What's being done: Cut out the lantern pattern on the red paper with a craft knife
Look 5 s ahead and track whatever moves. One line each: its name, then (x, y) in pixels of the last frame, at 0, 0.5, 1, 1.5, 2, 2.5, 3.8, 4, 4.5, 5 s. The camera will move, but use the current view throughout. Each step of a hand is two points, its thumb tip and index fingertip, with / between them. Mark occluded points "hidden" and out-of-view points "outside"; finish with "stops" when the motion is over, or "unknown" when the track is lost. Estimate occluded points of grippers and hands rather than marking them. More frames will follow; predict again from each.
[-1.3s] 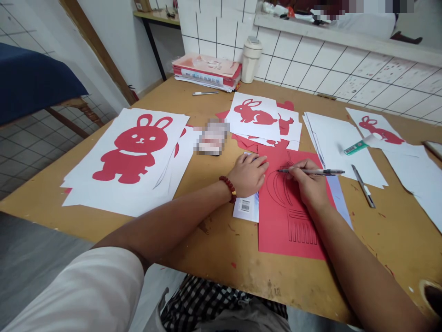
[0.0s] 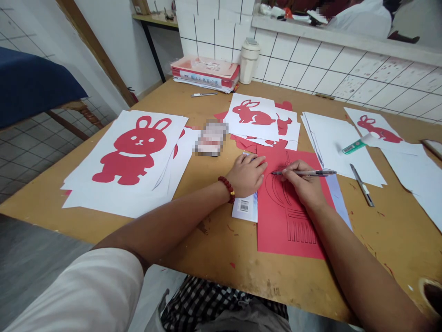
right hand: (284, 169)/(285, 174) (284, 169)/(285, 174) (283, 170)/(285, 174) (282, 171)/(285, 175) (281, 172)/(284, 176) (279, 173)/(282, 177) (283, 174)/(286, 177) (284, 180)/(288, 185) (279, 184)/(283, 187) (281, 187)/(284, 190)

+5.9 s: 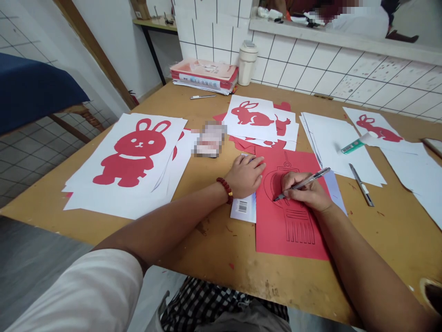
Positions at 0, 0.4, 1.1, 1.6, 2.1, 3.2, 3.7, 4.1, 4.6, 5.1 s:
gray pen: (302, 184) (303, 184) (306, 185) (316, 170) (311, 172) stops
right hand: (283, 192)/(287, 195) (285, 195)/(289, 196) (289, 197)/(296, 199) (293, 167)/(295, 167) (294, 165)/(298, 171) (292, 166)/(294, 173) (290, 165)/(293, 170) (291, 165)/(293, 171) stops

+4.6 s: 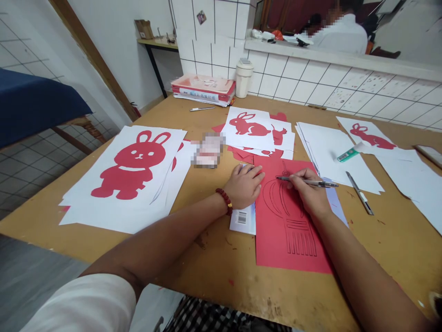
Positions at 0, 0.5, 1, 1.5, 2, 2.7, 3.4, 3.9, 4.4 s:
gray pen: (308, 182) (308, 182) (307, 184) (306, 183) (306, 184) (302, 186) (299, 187) (298, 188) (297, 190)
right hand: (290, 176)/(293, 181) (290, 177)/(294, 182) (289, 177)/(291, 182) (288, 177)/(290, 183) (287, 177)/(289, 182) (283, 179)/(287, 184) (281, 181)/(285, 185) (279, 183)/(283, 186) (278, 187)/(281, 189)

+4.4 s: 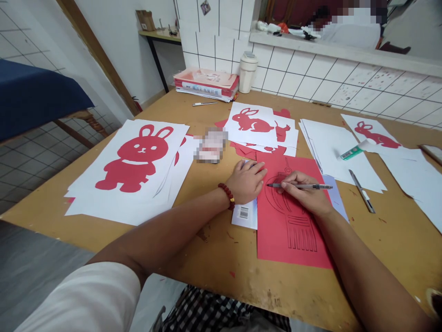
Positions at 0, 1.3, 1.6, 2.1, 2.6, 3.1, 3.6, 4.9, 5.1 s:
gray pen: (300, 186) (306, 200) (304, 202) (306, 202) (308, 203) (310, 205) (312, 204) (319, 203) (321, 202)
right hand: (280, 183)/(283, 186) (286, 196)/(286, 199) (283, 198)/(285, 201) (284, 199)/(286, 202) (285, 200)/(288, 205) (287, 203)/(292, 207) (289, 204)/(294, 208) (297, 206)/(303, 210) (299, 205)/(306, 210)

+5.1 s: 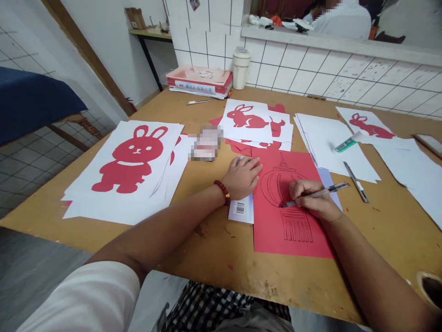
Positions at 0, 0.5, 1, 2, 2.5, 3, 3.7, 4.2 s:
gray pen: (314, 195) (313, 187) (309, 181) (305, 182) (306, 182) (305, 183) stops
right hand: (294, 198)/(301, 202) (291, 182)/(294, 182) (290, 174)/(292, 177) (286, 176)/(288, 177) (287, 175)/(288, 177) (285, 177)/(287, 180) (285, 178)/(286, 181) (284, 181)/(286, 185)

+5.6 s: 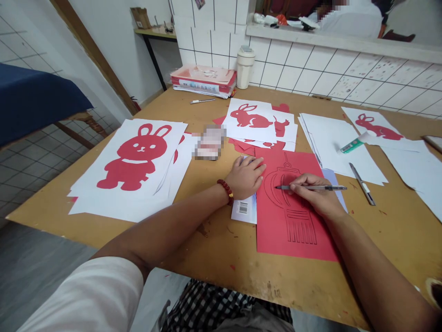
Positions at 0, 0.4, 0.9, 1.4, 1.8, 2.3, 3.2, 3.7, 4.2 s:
gray pen: (311, 187) (313, 189) (313, 189) (315, 191) (316, 191) (318, 192) (349, 178) (354, 177) (355, 175)
right hand: (290, 185)/(293, 188) (290, 187)/(293, 192) (291, 188)/(294, 192) (293, 191)/(296, 195) (294, 192)/(297, 196) (295, 195)/(299, 198) (340, 168)/(341, 179) (349, 165)/(340, 171) (338, 171)/(340, 167)

